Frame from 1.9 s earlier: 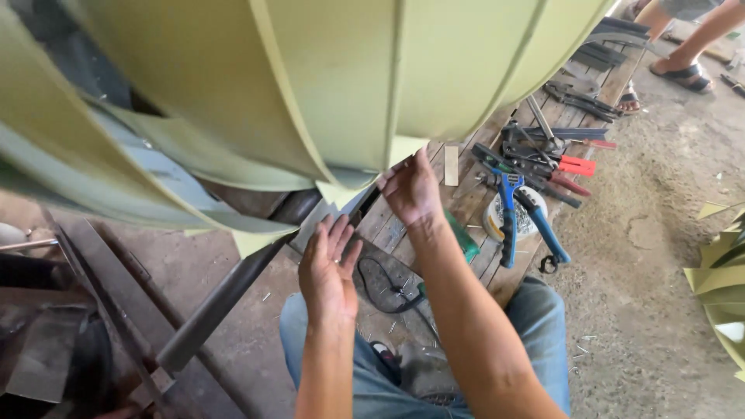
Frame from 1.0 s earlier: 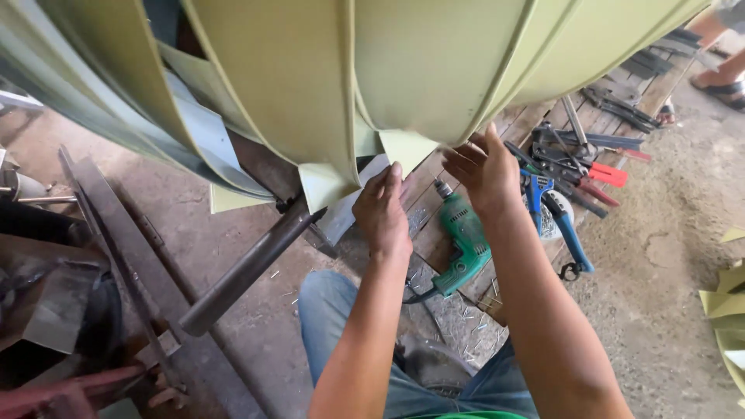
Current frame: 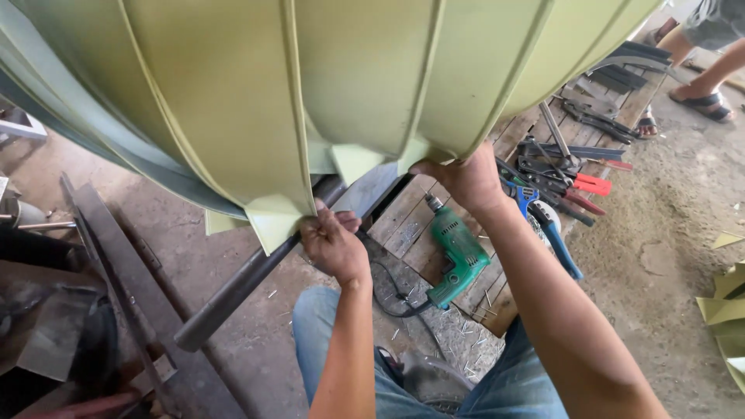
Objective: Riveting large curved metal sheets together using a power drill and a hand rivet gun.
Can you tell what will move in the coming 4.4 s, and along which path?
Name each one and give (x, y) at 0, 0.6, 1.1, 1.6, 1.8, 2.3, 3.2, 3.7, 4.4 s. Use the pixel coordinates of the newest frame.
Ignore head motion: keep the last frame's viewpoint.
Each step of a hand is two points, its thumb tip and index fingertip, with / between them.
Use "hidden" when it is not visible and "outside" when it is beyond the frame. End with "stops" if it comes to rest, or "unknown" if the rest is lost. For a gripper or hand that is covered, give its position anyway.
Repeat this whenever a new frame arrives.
pale green curved metal blade assembly: (320, 93) (324, 94) (339, 104) (341, 114) (346, 114) (347, 119) (345, 98) (337, 100) (348, 98)
green power drill: (459, 248) (459, 248) (459, 248) (459, 248) (459, 248) (459, 248) (459, 248) (456, 241) (491, 275)
left hand: (322, 203)/(330, 212) (371, 166)/(406, 199) (402, 163)/(391, 160) (389, 154)/(388, 146) (391, 152)/(385, 145) (381, 160)/(382, 163) (401, 152)/(401, 163) (391, 152)/(390, 173) (391, 158)/(387, 164)
right hand: (415, 171)/(427, 131) (410, 163)/(422, 133) (412, 146)/(431, 124) (414, 143)/(434, 126) (412, 147)/(436, 125) (417, 145)/(437, 124) (493, 186)/(518, 175) (450, 264)/(476, 267) (499, 299)/(494, 277)

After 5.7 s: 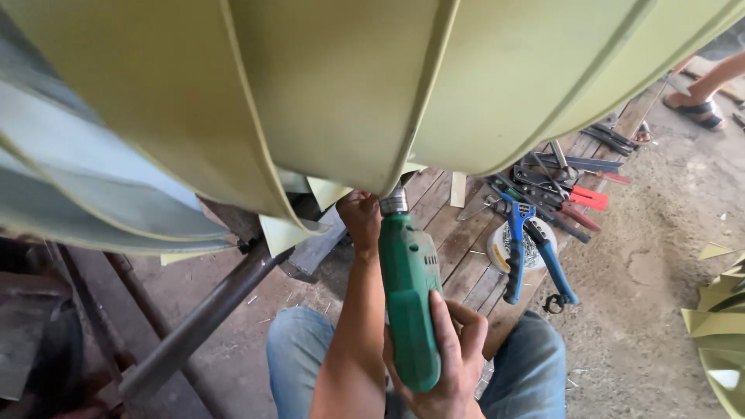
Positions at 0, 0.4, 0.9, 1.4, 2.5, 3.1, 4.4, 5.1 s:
pale green curved metal blade assembly: (343, 105) (340, 112) (343, 106) (313, 104) (316, 126) (321, 113) (342, 97) (333, 89)
green power drill: (410, 289) (415, 286) (434, 289) (441, 329) (453, 266) stops
blue hand rivet gun: (527, 242) (527, 242) (527, 242) (527, 242) (512, 240) (457, 230) (415, 215) (432, 215)
left hand: (376, 186)/(377, 205) (374, 186)/(378, 196) (375, 182)/(375, 211) (380, 186)/(376, 217) (369, 171)/(363, 175) (383, 169)/(380, 169) (414, 187)/(409, 182) (435, 203)/(432, 189)
right hand: (394, 330)/(440, 290) (398, 324)/(443, 282) (420, 332)/(462, 282) (424, 380)/(467, 330) (500, 239)/(541, 232) (436, 243)/(449, 230) (416, 264)/(455, 206) (430, 258)/(457, 209)

